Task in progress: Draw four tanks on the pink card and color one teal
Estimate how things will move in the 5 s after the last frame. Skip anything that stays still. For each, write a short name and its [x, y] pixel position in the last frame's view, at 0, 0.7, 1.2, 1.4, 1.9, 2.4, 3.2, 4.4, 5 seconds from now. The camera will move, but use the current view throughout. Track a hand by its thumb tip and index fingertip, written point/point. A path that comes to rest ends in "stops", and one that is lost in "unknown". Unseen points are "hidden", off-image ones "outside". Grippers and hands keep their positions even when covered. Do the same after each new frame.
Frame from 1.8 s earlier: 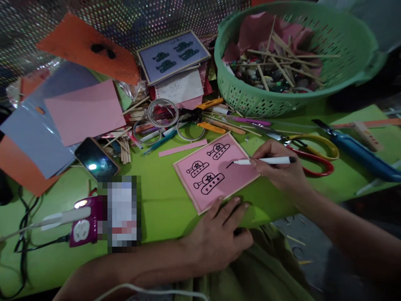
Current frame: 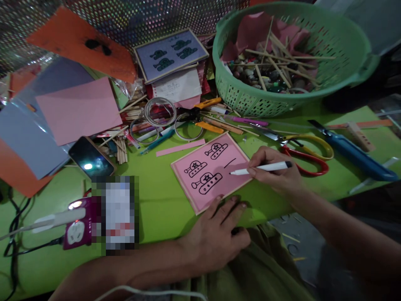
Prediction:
white marker with black end: [261, 168] [264, 167] [274, 159] [274, 159] [272, 156] [267, 157] [268, 157] [257, 166] [256, 167]
right hand: [244, 168]/[253, 171] [248, 166]/[255, 170] [258, 158]/[264, 161] [261, 158]/[266, 162] [255, 156]/[264, 159] [251, 157]/[260, 159] [252, 157]/[260, 160] [242, 167]/[246, 169] [240, 169]/[245, 171]

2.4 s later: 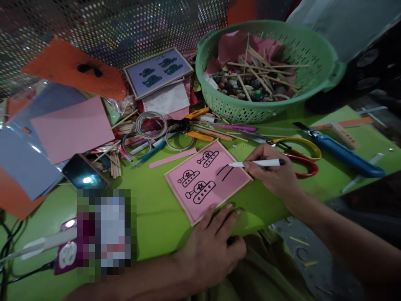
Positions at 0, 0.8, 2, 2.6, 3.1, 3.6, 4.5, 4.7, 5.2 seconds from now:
white marker with black end: [257, 163] [257, 163] [248, 173] [247, 174] [246, 174] [245, 176] [252, 176] [264, 166] [260, 165]
right hand: [242, 164]/[250, 166] [243, 164]/[251, 166] [233, 175]/[238, 176] [232, 176]/[237, 178] [232, 177]/[237, 178] [229, 180]/[237, 180] [236, 177]/[244, 179] [245, 166]/[254, 168] [244, 164]/[254, 167]

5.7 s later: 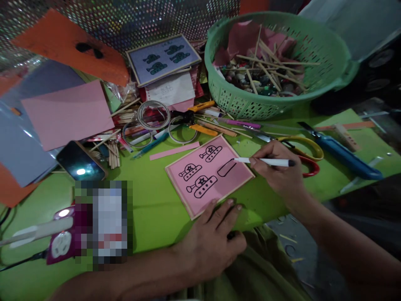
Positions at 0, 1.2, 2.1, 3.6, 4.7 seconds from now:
white marker with black end: [265, 161] [280, 152] [254, 164] [244, 165] [251, 160]
right hand: [249, 160]/[258, 164] [266, 149]/[274, 146] [236, 166]/[246, 166] [228, 171]/[236, 166] [236, 161]/[244, 162]

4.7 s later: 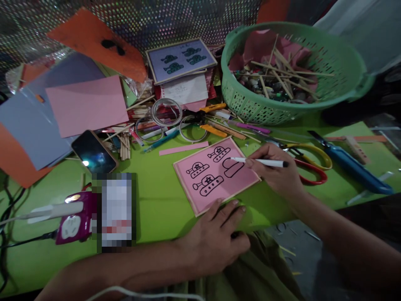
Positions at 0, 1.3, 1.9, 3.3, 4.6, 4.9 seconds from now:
white marker with black end: [259, 161] [270, 163] [259, 162] [260, 162] [263, 164] [264, 163]
right hand: [245, 161]/[252, 163] [250, 161]/[261, 163] [242, 162]/[253, 163] [243, 162]/[253, 164] [248, 164]/[256, 165] [247, 163]/[257, 164]

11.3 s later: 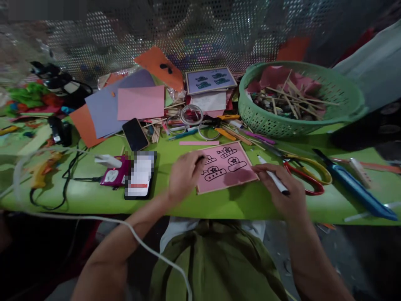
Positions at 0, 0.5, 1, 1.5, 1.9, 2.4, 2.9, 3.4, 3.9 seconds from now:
white marker with black end: [273, 176] [280, 190] [285, 192] [265, 159] [253, 160] [253, 161] [253, 163] [250, 165] [247, 164]
pink framed card with tank drawings: [224, 166] [224, 171] stops
left hand: [204, 161]/[207, 161] [198, 156]/[193, 148] unknown
right hand: [259, 176]/[255, 171] [264, 188]/[261, 184] [282, 187]/[268, 179] [247, 163]/[252, 161] [236, 163]/[245, 163] [234, 163]/[244, 166] [235, 165]/[245, 167] [234, 168]/[240, 168] [232, 167]/[236, 168]

